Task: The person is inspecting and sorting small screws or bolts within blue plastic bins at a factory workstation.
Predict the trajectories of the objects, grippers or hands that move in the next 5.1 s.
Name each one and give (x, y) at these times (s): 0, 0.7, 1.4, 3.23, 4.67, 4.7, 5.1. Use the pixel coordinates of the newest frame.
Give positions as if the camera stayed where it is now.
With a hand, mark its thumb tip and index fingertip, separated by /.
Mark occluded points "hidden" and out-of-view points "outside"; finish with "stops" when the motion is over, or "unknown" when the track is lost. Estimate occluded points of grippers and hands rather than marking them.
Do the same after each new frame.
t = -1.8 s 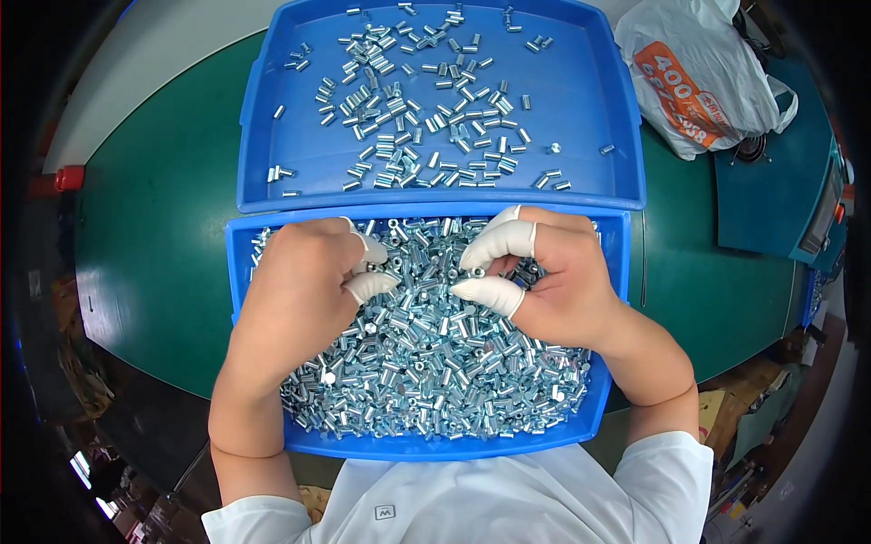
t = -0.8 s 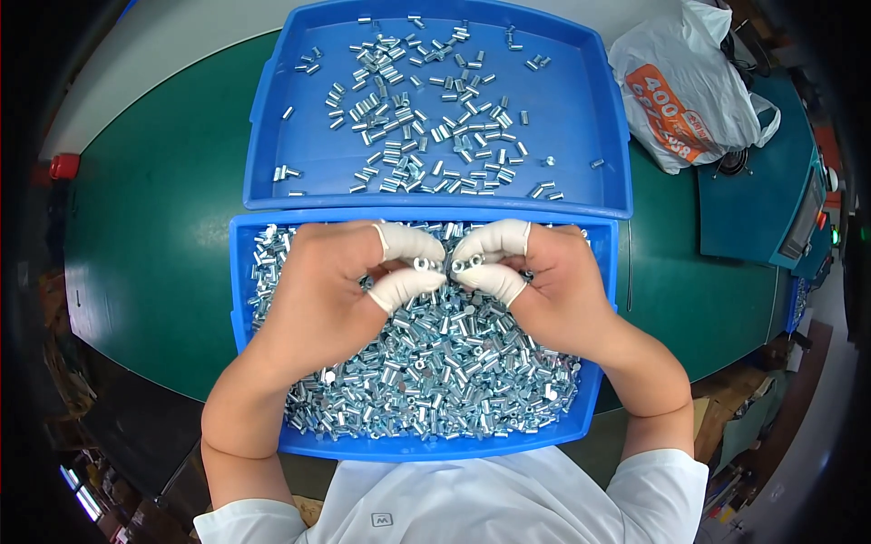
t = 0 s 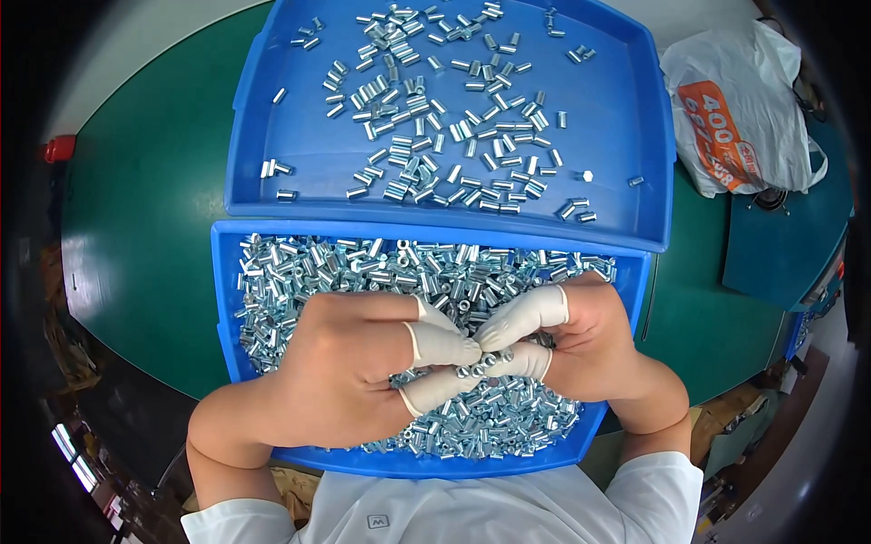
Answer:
bunch of silver threaded inserts: (485, 364) (486, 376) (481, 382) (497, 333) (471, 351) stops
left hand: (464, 378)/(473, 351) (457, 388)/(467, 363) (451, 391)/(464, 367) (489, 361)/(475, 338) (467, 381)/(458, 347) stops
right hand: (488, 367)/(490, 346) (486, 380)/(491, 357) (487, 387)/(483, 362) (501, 344)/(498, 320) (484, 366)/(472, 338) (485, 363)/(471, 337) (483, 356)/(468, 333)

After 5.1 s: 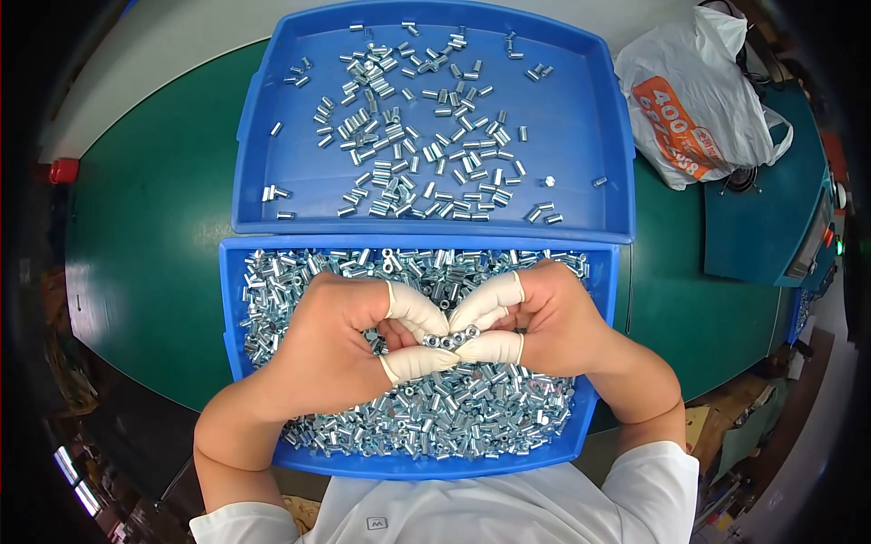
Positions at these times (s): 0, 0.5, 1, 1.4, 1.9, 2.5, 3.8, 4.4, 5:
bunch of silver threaded inserts: hidden hidden hidden hidden hidden hidden (429, 317) (438, 293) (448, 316)
left hand: (448, 368)/(437, 336) (448, 360)/(440, 332) (416, 248)/(402, 170) (401, 315)/(409, 271) (382, 312)/(395, 283) (367, 305)/(389, 282) (383, 317)/(394, 297) (414, 302)/(418, 281) (429, 327)/(432, 301)
right hand: (465, 349)/(449, 328) (466, 347)/(450, 324) (479, 258)/(479, 173) (463, 315)/(454, 289) (477, 332)/(463, 310) (465, 320)/(446, 303) (449, 326)/(439, 314) (457, 308)/(455, 294) (456, 322)/(451, 302)

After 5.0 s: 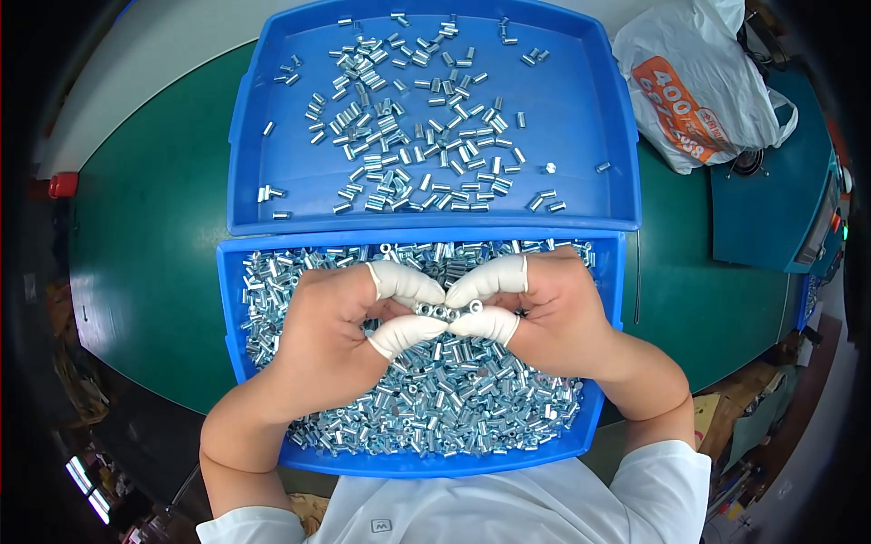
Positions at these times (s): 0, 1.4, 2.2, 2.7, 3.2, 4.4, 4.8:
bunch of silver threaded inserts: (449, 311) (456, 352) (466, 356) (465, 359) (458, 356) (439, 216) hidden
left hand: (430, 324)/(432, 297) (442, 371)/(434, 342) (441, 370)/(445, 342) (446, 375)/(444, 346) (444, 373)/(442, 343) (426, 266)/(420, 199) (399, 291)/(401, 238)
right hand: (458, 318)/(452, 297) (467, 364)/(459, 337) (473, 368)/(468, 339) (472, 370)/(470, 341) (471, 369)/(464, 339) (474, 270)/(467, 185) (472, 299)/(456, 264)

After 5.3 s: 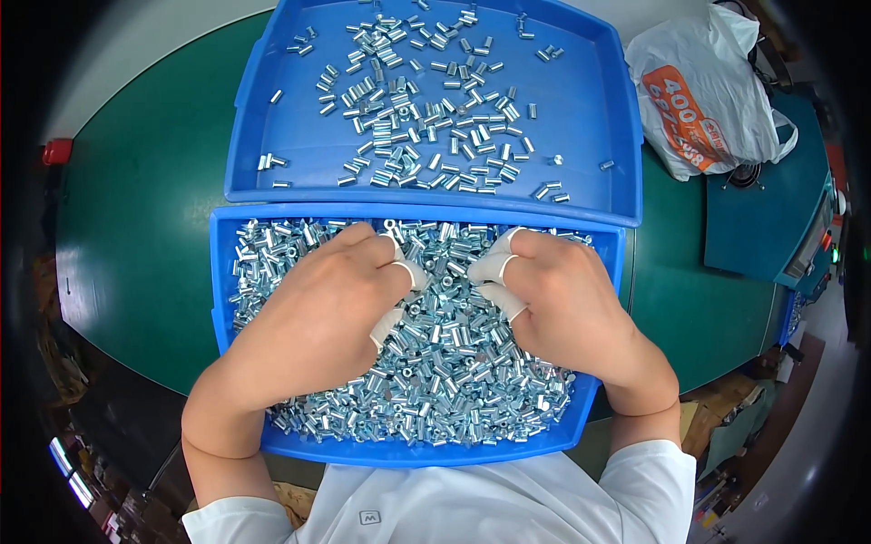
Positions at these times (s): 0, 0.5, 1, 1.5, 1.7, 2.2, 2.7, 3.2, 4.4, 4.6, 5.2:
bunch of silver threaded inserts: hidden (469, 278) (472, 256) (460, 268) hidden hidden hidden (439, 265) (457, 319) (461, 325) (468, 336)
left hand: (381, 316)/(406, 286) (386, 306)/(407, 283) (369, 303)/(405, 281) (359, 293)/(380, 281) (370, 286)/(379, 282) (374, 278)/(381, 273) (361, 270)/(383, 259) (429, 281)/(438, 257) (442, 337)/(444, 302) (448, 344)/(449, 304) (453, 358)/(450, 317)
right hand: (510, 293)/(484, 272) (472, 289)/(470, 269) (478, 265)/(462, 246) (480, 274)/(453, 259) (491, 271)/(443, 253) (487, 270)/(441, 258) (480, 267)/(446, 261) (466, 265)/(453, 246) (460, 332)/(463, 306) (466, 337)/(469, 310) (471, 348)/(473, 319)

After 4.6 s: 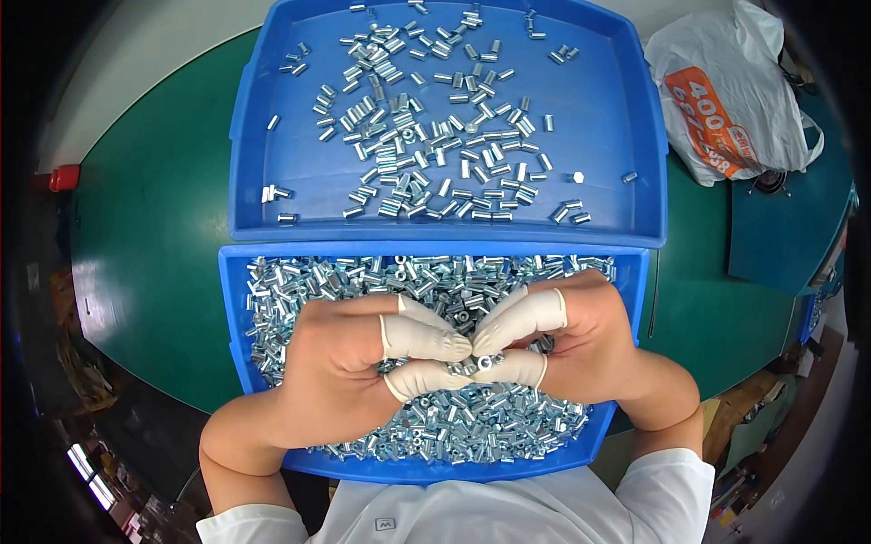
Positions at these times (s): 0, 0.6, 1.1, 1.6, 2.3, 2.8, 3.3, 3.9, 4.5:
bunch of silver threaded inserts: (475, 364) (481, 376) (480, 381) (478, 383) (457, 210) hidden hidden hidden hidden
bunch of silver threaded inserts: hidden hidden hidden hidden hidden hidden (442, 297) (472, 301) (452, 304)
left hand: (461, 384)/(462, 346) (466, 397)/(463, 360) (466, 400)/(465, 364) (465, 403)/(462, 367) (432, 286)/(411, 185) (413, 314)/(426, 277) (396, 294)/(401, 279) (370, 290)/(388, 276) (388, 312)/(413, 296)
right hand: (480, 374)/(482, 350) (485, 386)/(486, 359) (487, 388)/(485, 363) (485, 393)/(483, 368) (497, 284)/(497, 175) (498, 327)/(477, 303) (494, 313)/(481, 302) (486, 309)/(477, 293) (502, 320)/(482, 302)

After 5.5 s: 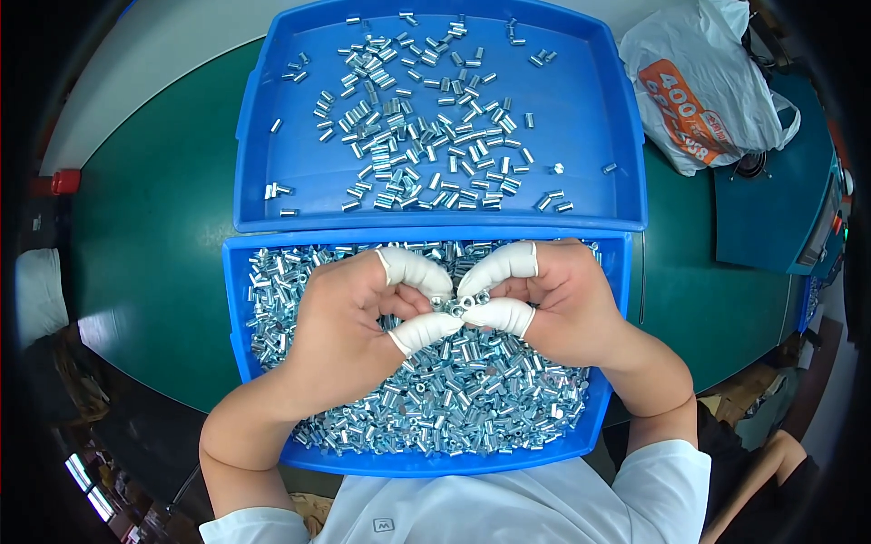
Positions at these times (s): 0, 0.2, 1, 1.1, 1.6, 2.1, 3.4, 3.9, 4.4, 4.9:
bunch of silver threaded inserts: (460, 302) (462, 306) (466, 328) (466, 331) (472, 346) (479, 353) (473, 358) (476, 359) stops
left hand: (448, 326)/(444, 287) (453, 330)/(451, 289) (446, 345)/(451, 313) (447, 349)/(452, 317) (455, 361)/(459, 331) (453, 368)/(459, 337) (450, 371)/(457, 340) (455, 372)/(459, 339) (452, 368)/(460, 339) (459, 372)/(464, 338)
right hand: (473, 316)/(460, 288) (474, 316)/(463, 293) (474, 342)/(467, 315) (473, 342)/(467, 316) (481, 346)/(472, 327) (480, 357)/(481, 337) (479, 366)/(475, 339) (481, 367)/(478, 340) (479, 364)/(481, 339) (482, 368)/(485, 340)

